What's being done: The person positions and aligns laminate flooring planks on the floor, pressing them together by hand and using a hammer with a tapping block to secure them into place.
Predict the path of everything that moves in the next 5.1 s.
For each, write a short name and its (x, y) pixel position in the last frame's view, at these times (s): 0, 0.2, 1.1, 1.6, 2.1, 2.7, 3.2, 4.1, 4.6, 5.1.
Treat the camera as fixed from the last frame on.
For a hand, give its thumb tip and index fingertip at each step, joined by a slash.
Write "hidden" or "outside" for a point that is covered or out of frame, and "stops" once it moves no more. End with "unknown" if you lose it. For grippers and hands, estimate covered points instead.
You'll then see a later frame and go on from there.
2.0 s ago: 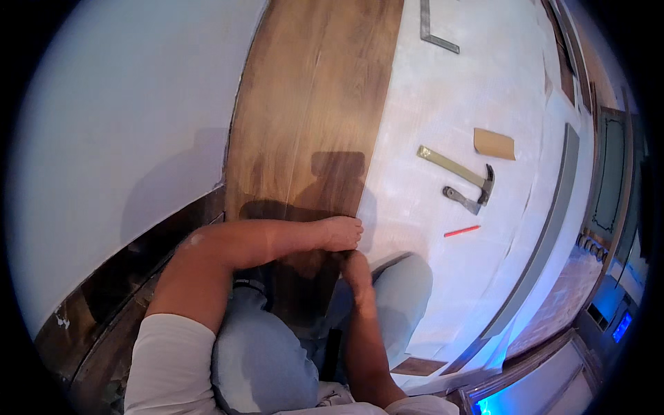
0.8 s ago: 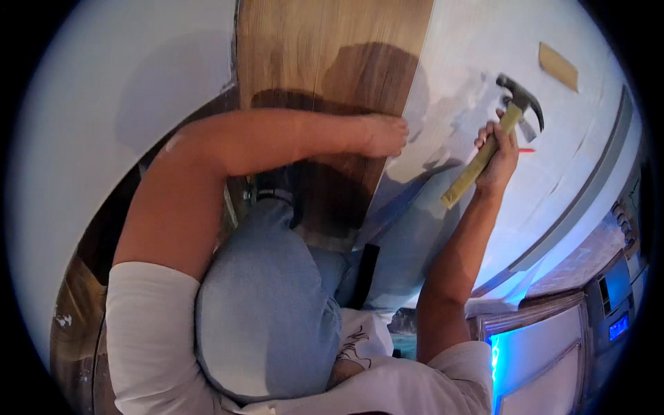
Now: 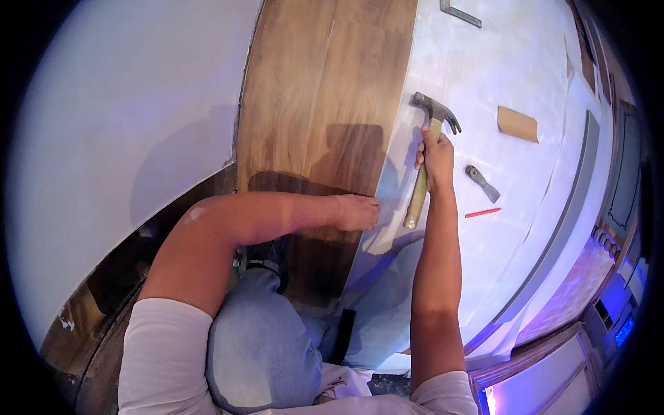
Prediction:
claw hammer with yellowish handle: (428, 150) (427, 147) (425, 136) (425, 132) (432, 124) (437, 143) stops
wood-grain laminate plank: (358, 109) (359, 108) (359, 106) (360, 106) (359, 106) (354, 146) (350, 167) (329, 250) (330, 253) (336, 194)
left hand: (362, 227)/(361, 226) (362, 227)/(360, 225) (362, 229)/(361, 224) (362, 229)/(361, 225) (362, 227)/(362, 225) (363, 221)/(364, 221) (367, 216)/(368, 214) (253, 262)/(248, 249) (270, 222)/(255, 211) (278, 252)/(258, 243)
right hand: (423, 125)/(422, 140) (421, 120)/(421, 134) (424, 109)/(423, 123) (423, 106)/(423, 119) (425, 96)/(425, 108) (432, 119)/(431, 133) (383, 234)/(387, 237) (331, 286)/(343, 289) (333, 284)/(344, 288) (337, 284)/(350, 284)

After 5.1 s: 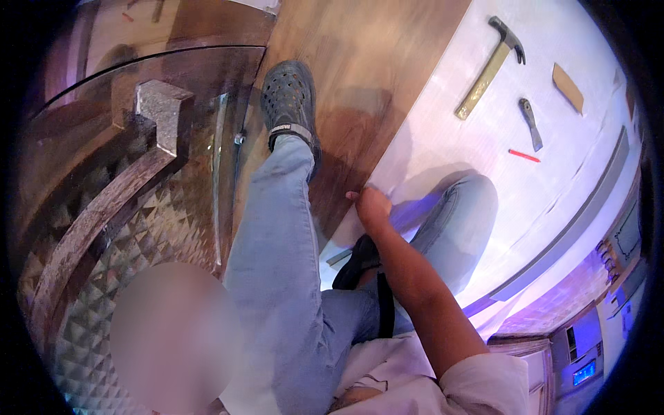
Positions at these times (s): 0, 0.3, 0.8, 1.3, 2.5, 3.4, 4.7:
wood-grain laminate plank: (384, 73) (399, 56) (399, 56) (399, 56) (442, 65) (445, 75) (440, 68)
left hand: (289, 143)/(268, 128) (289, 185)/(268, 174) (298, 198)/(272, 176) (322, 34)/(313, 14) outside outside outside
right hand: (348, 195)/(363, 199) (360, 176)/(372, 179) (404, 44)/(407, 24) (413, 51)/(408, 28) (441, 55)/(447, 73) (438, 62)/(453, 75) outside

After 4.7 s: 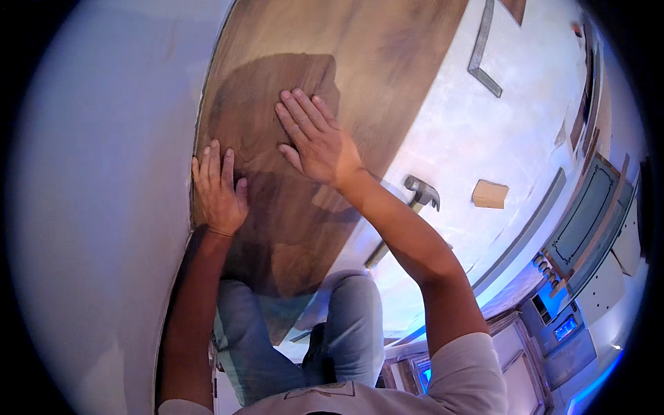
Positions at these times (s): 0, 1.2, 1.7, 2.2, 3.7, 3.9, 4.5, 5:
left hand: (241, 176)/(231, 148) (245, 178)/(228, 153) (245, 180)/(229, 154) (247, 179)/(228, 153) (255, 171)/(235, 143) (279, 196)/(256, 170) (317, 249)/(308, 231) (321, 252)/(324, 240)
right hand: (280, 149)/(281, 104) (258, 100)/(273, 47) (241, 67)/(269, 19) (225, 59)/(255, 7) (310, 188)/(317, 155) (314, 210)/(316, 185) (319, 203)/(313, 184) (322, 202)/(312, 186)

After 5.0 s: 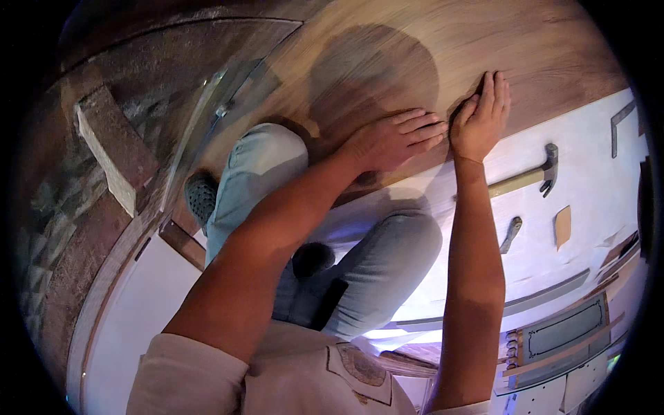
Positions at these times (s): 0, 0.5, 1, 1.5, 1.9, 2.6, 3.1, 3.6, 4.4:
claw hammer with yellowish handle: (521, 179) (521, 179) (521, 179) (521, 179) (521, 179) (521, 179) (528, 185) (535, 245) (516, 276)
red pencil: (490, 252) (490, 252) (490, 252) (490, 252) (490, 252) (473, 258) (503, 200) (518, 251) (499, 261)
metal putty knife: (510, 234) (510, 234) (510, 234) (510, 234) (510, 234) (510, 234) (510, 234) (510, 234) (496, 256)
left hand: (417, 152)/(441, 137) (422, 138)/(437, 112) (311, 181)/(290, 156) (266, 200)/(244, 186) (313, 176)/(305, 154) (492, 122)/(506, 94) (485, 119)/(504, 93) (486, 115)/(500, 86) (582, 124)/(589, 124)
right hand: (477, 96)/(488, 72) (483, 92)/(492, 70) (497, 84)/(505, 62) (415, 147)/(430, 128) (396, 215)/(405, 204) (465, 241)/(470, 241) (500, 165)/(502, 177) (510, 237)/(514, 242) (488, 240)/(498, 236)

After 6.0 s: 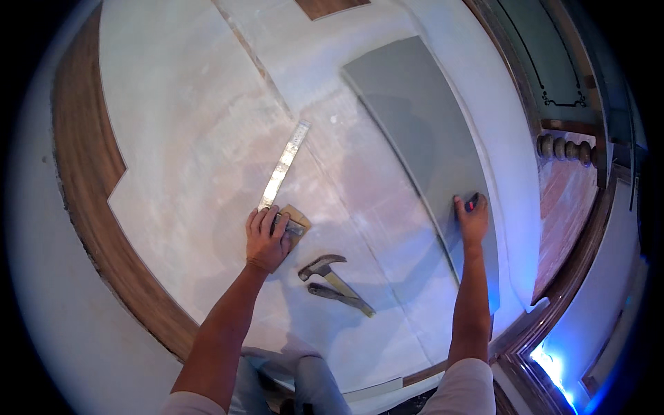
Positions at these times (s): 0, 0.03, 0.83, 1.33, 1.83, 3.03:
red pencil: (470, 205) (466, 208) hidden hidden hidden outside
wood-grain laminate plank with gray underside: (446, 166) (442, 169) (477, 204) hidden hidden (249, 410)
left hand: (285, 234)/(287, 216) (284, 234)/(287, 215) (296, 227)/(296, 212) (301, 309)/(297, 288) (324, 414)/(327, 402) (279, 396)/(284, 381)
right hand: (455, 201)/(480, 195) (452, 203)/(478, 197) (502, 264)/(503, 260) unknown

